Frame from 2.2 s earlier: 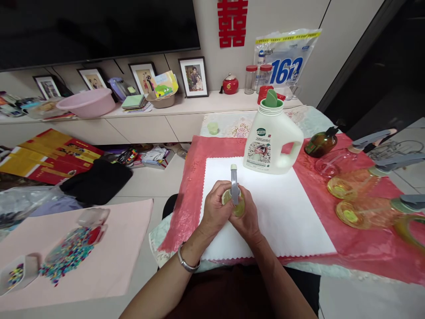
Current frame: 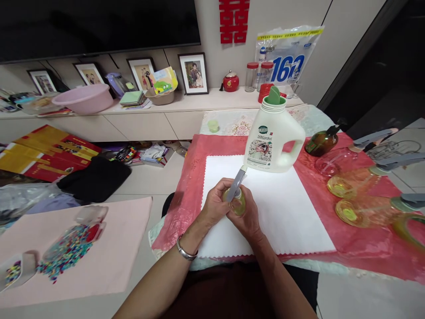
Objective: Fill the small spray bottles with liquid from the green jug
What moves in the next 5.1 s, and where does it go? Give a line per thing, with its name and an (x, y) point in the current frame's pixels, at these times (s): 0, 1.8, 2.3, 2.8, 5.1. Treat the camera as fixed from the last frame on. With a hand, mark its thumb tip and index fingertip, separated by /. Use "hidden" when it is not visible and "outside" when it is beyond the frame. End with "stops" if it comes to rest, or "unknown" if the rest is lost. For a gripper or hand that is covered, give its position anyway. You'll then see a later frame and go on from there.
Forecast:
yellow translucent spray bottle: (236, 202) (238, 203) (305, 196) hidden (317, 190)
grey trigger spray head: (236, 184) (236, 183) (337, 179) hidden (361, 176)
right hand: (230, 205)/(235, 188) (227, 211)/(236, 184) (288, 196)/(306, 187) unknown

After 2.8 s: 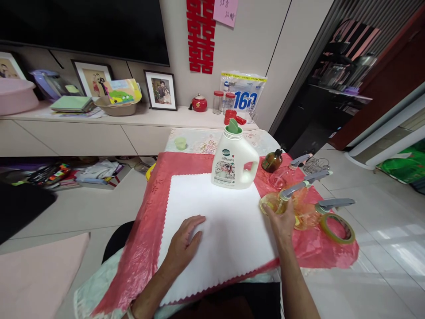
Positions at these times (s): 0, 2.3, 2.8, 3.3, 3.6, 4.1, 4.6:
pale detergent jug with green spout: (233, 159) (233, 159) (233, 159) (233, 159) (233, 159) (232, 164) (236, 169)
left hand: (199, 231)/(205, 220) (198, 220)/(200, 206) (191, 202)/(192, 173) (188, 204)/(193, 173) (190, 206)/(196, 178) (192, 213)/(195, 199) (191, 211)/(193, 199)

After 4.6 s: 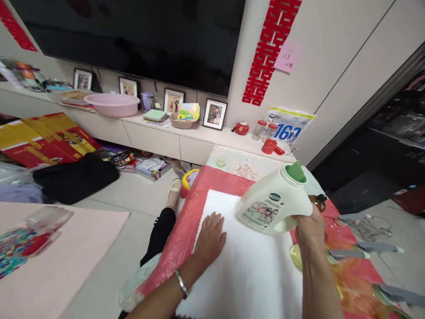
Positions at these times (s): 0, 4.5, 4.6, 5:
yellow translucent spray bottle: (298, 257) hidden (337, 255) (312, 215)
grey trigger spray head: (347, 254) (206, 206) (205, 210) (208, 211)
pale detergent jug with green spout: (274, 204) (252, 228) stops
left hand: (220, 231)/(223, 219) (214, 211)/(216, 212) (214, 213)/(216, 215) (215, 215)/(217, 219)

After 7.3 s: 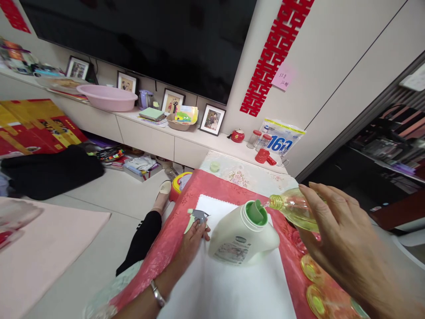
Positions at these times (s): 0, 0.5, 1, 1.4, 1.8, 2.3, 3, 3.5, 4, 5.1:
yellow translucent spray bottle: (297, 208) (298, 207) (297, 206) (296, 205) (295, 204) (293, 203) (285, 203) (283, 200) (281, 199) (319, 256)
left hand: (206, 221)/(207, 228) (205, 221)/(207, 228) (205, 222)/(208, 228) (205, 222)/(208, 227) (206, 222)/(209, 226) (206, 222)/(209, 228) (207, 222)/(209, 229) (206, 222)/(209, 230) (206, 222)/(209, 230) (201, 218)/(202, 219)
right hand: (308, 219)/(301, 190) (310, 218)/(303, 188) (311, 218)/(303, 188) (307, 216)/(301, 188) (308, 213)/(299, 187) (309, 210)/(297, 187) (305, 209)/(287, 189) (304, 206)/(285, 189) (302, 206)/(283, 190) (307, 270)/(319, 223)

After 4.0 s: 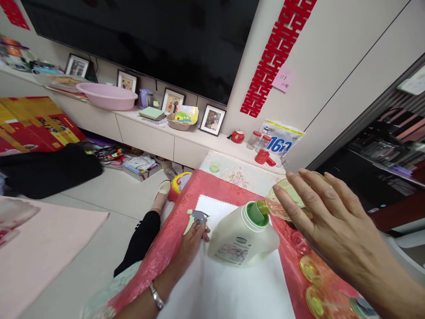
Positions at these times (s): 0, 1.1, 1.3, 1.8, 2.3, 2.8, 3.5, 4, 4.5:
yellow translucent spray bottle: (280, 200) (318, 257) (269, 301) (224, 304) (219, 300) (216, 297) (214, 295) (211, 305) (210, 303)
grey trigger spray head: (199, 216) (192, 214) (180, 215) (165, 210) (178, 219) (195, 238) (197, 240) (201, 242) (202, 241)
left hand: (205, 222)/(208, 231) (200, 218)/(201, 219) (189, 216)/(190, 218) (179, 210)/(181, 209) (191, 227)/(194, 220) (204, 253)/(211, 239) (206, 257)/(213, 244) (207, 260)/(217, 251) (205, 263)/(213, 252)
right hand: (301, 207)/(282, 190) (306, 271)/(318, 224) (266, 313)/(271, 266) (221, 318)/(230, 270) (214, 309)/(228, 266) (206, 311)/(224, 264) (208, 309)/(223, 265) (218, 314)/(216, 267) (218, 313)/(216, 266)

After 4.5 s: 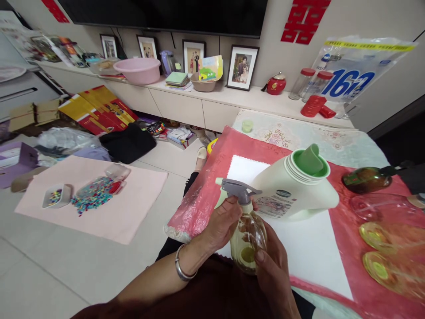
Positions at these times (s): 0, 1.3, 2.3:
yellow translucent spray bottle: (248, 241) (246, 240) (251, 252)
grey trigger spray head: (236, 191) (238, 189) (239, 199)
left hand: (241, 209)/(249, 201) (242, 207)/(247, 201) (249, 221)/(255, 214)
right hand: (257, 250)/(254, 215) (257, 247)/(250, 214) (270, 255)/(250, 228)

